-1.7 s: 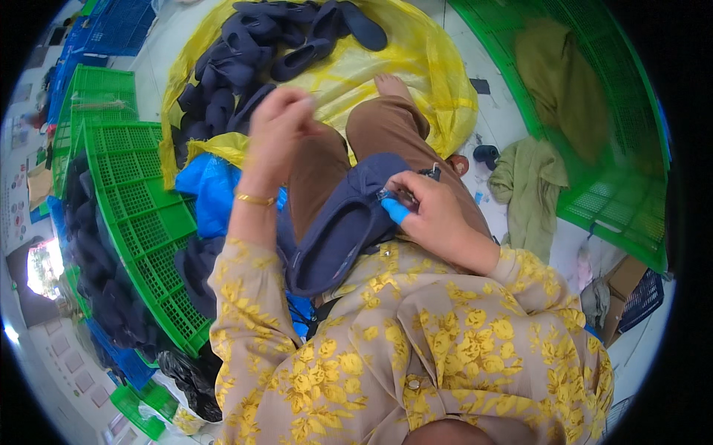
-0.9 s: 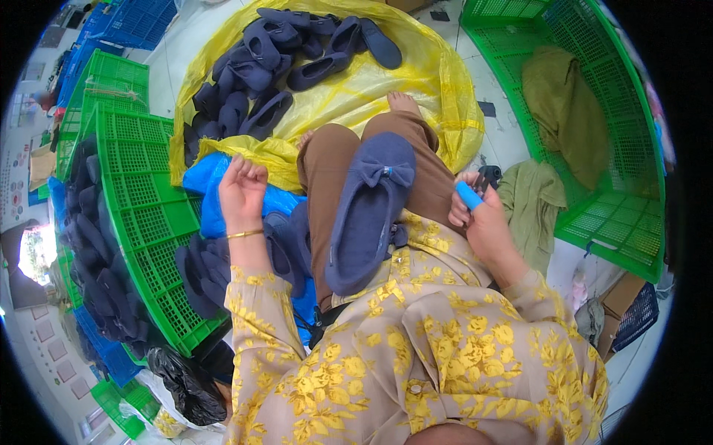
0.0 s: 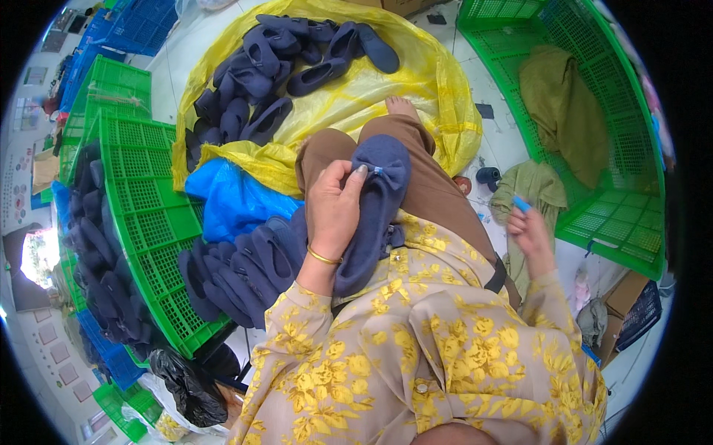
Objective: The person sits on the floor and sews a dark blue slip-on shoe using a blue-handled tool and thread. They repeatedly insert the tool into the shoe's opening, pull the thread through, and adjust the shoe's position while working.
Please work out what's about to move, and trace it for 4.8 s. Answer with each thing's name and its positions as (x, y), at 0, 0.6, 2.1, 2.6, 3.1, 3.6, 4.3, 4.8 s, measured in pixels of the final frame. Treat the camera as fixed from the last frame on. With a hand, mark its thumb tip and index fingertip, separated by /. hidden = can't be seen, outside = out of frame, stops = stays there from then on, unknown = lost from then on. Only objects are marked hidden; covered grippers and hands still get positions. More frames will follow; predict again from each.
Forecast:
dark blue slip-on shoe with bow: (373, 211) (371, 215) (373, 216) (378, 218) (387, 207) (377, 217) stops
black thread snips: hidden hidden (419, 198) (437, 212) (461, 213) (438, 193) (427, 186) (426, 189)
left hand: (360, 169)/(359, 174) (371, 161)/(367, 165) (384, 137)/(369, 158) (381, 141)/(369, 160) (399, 178)/(386, 167) (377, 171)/(377, 171) stops
right hand: (521, 204)/(520, 202) (475, 185)/(471, 179) (406, 219)/(411, 213) (421, 232)/(426, 226) (441, 226)/(440, 219) (422, 195)/(419, 191) (405, 196)/(400, 196) (407, 198)/(401, 197)

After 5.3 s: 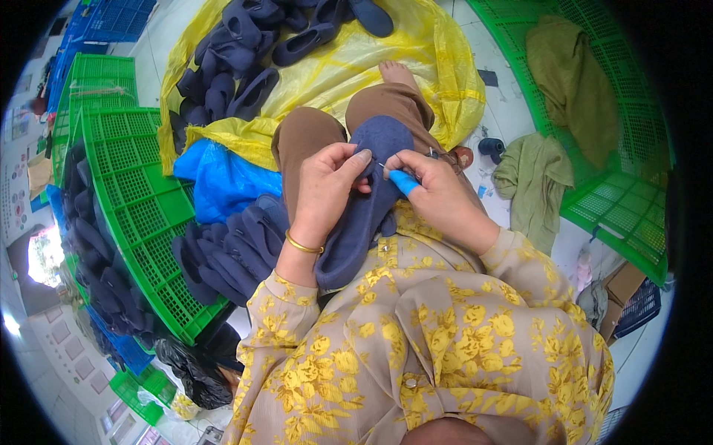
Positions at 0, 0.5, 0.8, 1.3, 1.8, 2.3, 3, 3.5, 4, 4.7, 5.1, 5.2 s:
dark blue slip-on shoe with bow: (364, 202) (361, 203) (361, 203) (358, 208) (371, 198) (387, 198) (381, 200) (377, 200) stops
black thread snips: (423, 164) (430, 159) (428, 157) (413, 142) (467, 88) (457, 126) (444, 164) (431, 206) (451, 152) hidden hidden hidden
left hand: (365, 152)/(369, 154) (364, 151)/(372, 157) (365, 151)/(373, 158) (368, 156)/(374, 156) (371, 151)/(373, 153) (386, 154)/(388, 157) (384, 154)/(383, 157) (386, 160)/(375, 162) (378, 179)/(380, 176) (359, 166)/(362, 167) (362, 160)/(359, 162) (374, 156)/(358, 161)
right hand: (393, 176)/(390, 171) (396, 174)/(389, 165) (397, 172)/(391, 161) (384, 167)/(376, 146) (452, 88)/(445, 70) (659, 211)/(660, 208) (411, 175)/(424, 183) (411, 236)/(394, 222) (428, 173)/(409, 153) (483, 112)/(480, 113) (561, 171)/(560, 172) (560, 173)/(559, 173)

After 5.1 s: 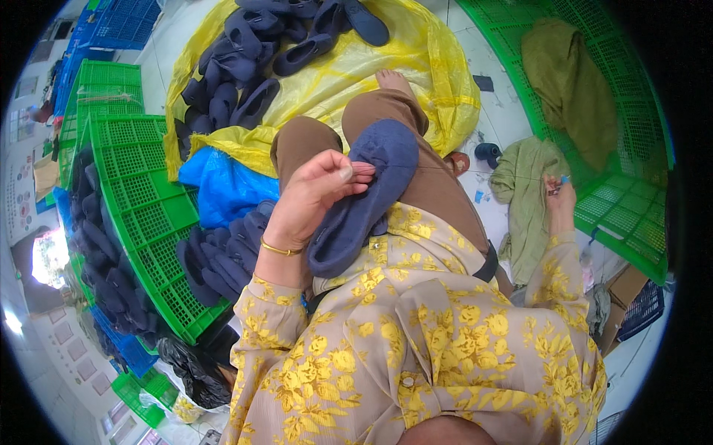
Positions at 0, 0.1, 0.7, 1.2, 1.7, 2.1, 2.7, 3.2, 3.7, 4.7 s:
dark blue slip-on shoe with bow: (364, 199) (365, 199) (383, 190) (370, 194) (377, 170) (371, 193) (369, 177) (364, 171) (383, 180) (388, 177)
black thread snips: hidden hidden hidden (442, 180) (444, 175) (420, 160) (417, 163) (478, 151) (517, 145) (612, 180)
left hand: (350, 166)/(348, 168) (362, 162)/(347, 167) (387, 167)/(365, 163) (361, 167)/(356, 164) (389, 198)/(382, 201) (370, 189)/(372, 191) (382, 191)/(385, 192) (386, 199)/(386, 192) (379, 173)/(374, 172) (379, 175)/(387, 171)
right hand: (559, 175)/(558, 176) (558, 177)/(556, 176) (579, 200)/(583, 189) (419, 189)/(415, 182) (419, 189)/(408, 175) (402, 184)/(392, 181) (401, 189)/(394, 182) (395, 152)/(391, 146) (529, 120)/(527, 120) (619, 170)/(618, 167)

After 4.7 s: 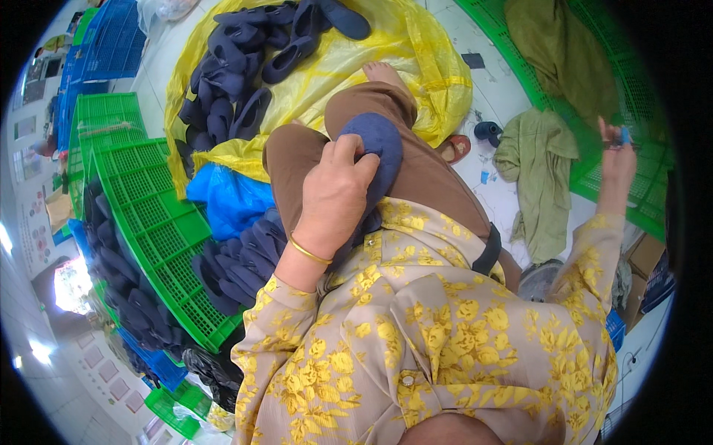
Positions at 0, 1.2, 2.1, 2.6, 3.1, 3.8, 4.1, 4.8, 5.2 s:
dark blue slip-on shoe with bow: (373, 172) (356, 196) (361, 194) (361, 195) (359, 196) (342, 192) (271, 206) (205, 264) (143, 341)
black thread snips: (616, 142) (394, 154) (397, 150) (398, 150) (392, 150) (422, 155) (444, 168) (458, 154) (456, 154)
left hand: (363, 172)/(370, 166) (358, 158)/(359, 163) (357, 166)/(354, 156) (357, 154)/(357, 157) (358, 153)/(359, 159) (312, 206)/(306, 197) (266, 233)/(256, 232) (214, 276)/(215, 277) (150, 301)/(152, 300)
right hand: (622, 131)/(620, 127) (395, 178)/(391, 164) (393, 166)/(393, 156) (391, 173)/(392, 159) (395, 176)/(390, 162) (404, 167)/(397, 151) (428, 169)/(426, 160) (443, 157)/(443, 158) (443, 157)/(446, 160)

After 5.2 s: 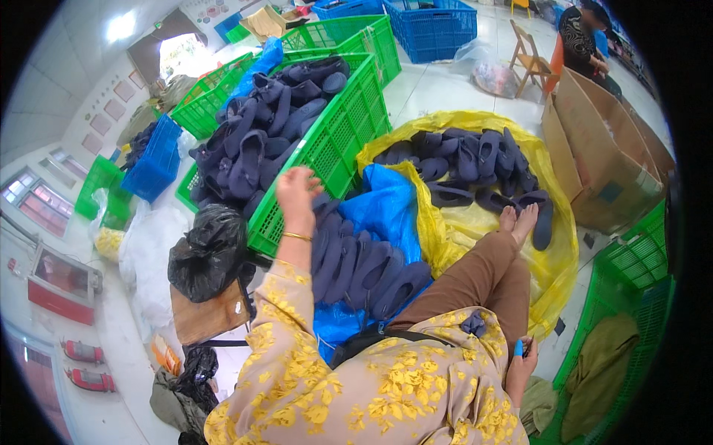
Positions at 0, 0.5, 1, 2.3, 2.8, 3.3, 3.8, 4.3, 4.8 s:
plain dark blue slip-on shoe: (299, 223) (299, 223) (300, 220) (487, 284) stops
dark blue fabric bow: hidden hidden hidden (466, 325) (469, 330) (468, 320) (493, 318) (495, 314) (488, 315)
black thread snips: (527, 346) (545, 342) (531, 333) (526, 363) (506, 342) (505, 339) (512, 332) (516, 329) (513, 334)
left hand: (304, 167)/(301, 169) (383, 272)/(383, 270) (298, 231)/(285, 219) (472, 290)/(462, 296) (467, 322)/(473, 316) (467, 318)/(470, 311) (480, 286)/(479, 288) (479, 280)/(481, 279) (487, 313)/(491, 305)
right hand: (521, 341)/(520, 344) (537, 339)/(538, 335) (524, 328)/(523, 328) (520, 354)/(521, 353) (493, 339)/(496, 333) (490, 334)/(496, 326) (499, 322)/(498, 323) (504, 319)/(501, 318) (495, 330)/(498, 318)

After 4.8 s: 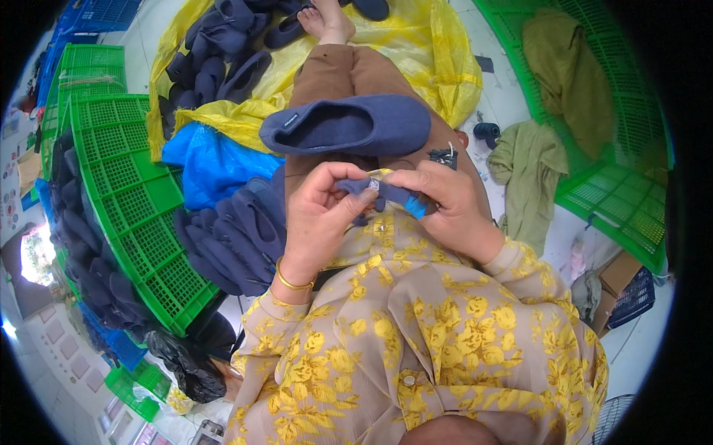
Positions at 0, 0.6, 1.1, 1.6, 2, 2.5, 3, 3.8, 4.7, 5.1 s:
dark blue fabric bow: (375, 189) (371, 212) (368, 214) (368, 213) (372, 216) (377, 219) (384, 226) (374, 211) (335, 190) (314, 186)
black thread snips: (437, 178) (440, 186) (441, 200) (432, 201) (430, 196) (430, 196) (423, 197) (422, 192) (642, 155) (647, 191)
sewing needle with thread: (358, 187) (385, 207) (382, 215) (379, 210) (381, 210) (384, 212) hidden hidden hidden hidden
left hand: (370, 192)/(365, 175) (369, 219)/(359, 201) (364, 220)/(354, 205) (364, 215)/(358, 204) (374, 219)/(364, 205) (377, 222)/(375, 204) (381, 231)/(381, 217) (377, 219)/(379, 207) (329, 187)/(331, 185) (302, 181)/(304, 179)
right hand: (405, 195)/(391, 182) (419, 210)/(402, 197) (438, 221)/(399, 209) (432, 220)/(395, 204) (430, 220)/(391, 205) (429, 218)/(393, 207) (417, 221)/(395, 214) (406, 221)/(394, 203) (642, 153)/(641, 144) (648, 186)/(648, 182)

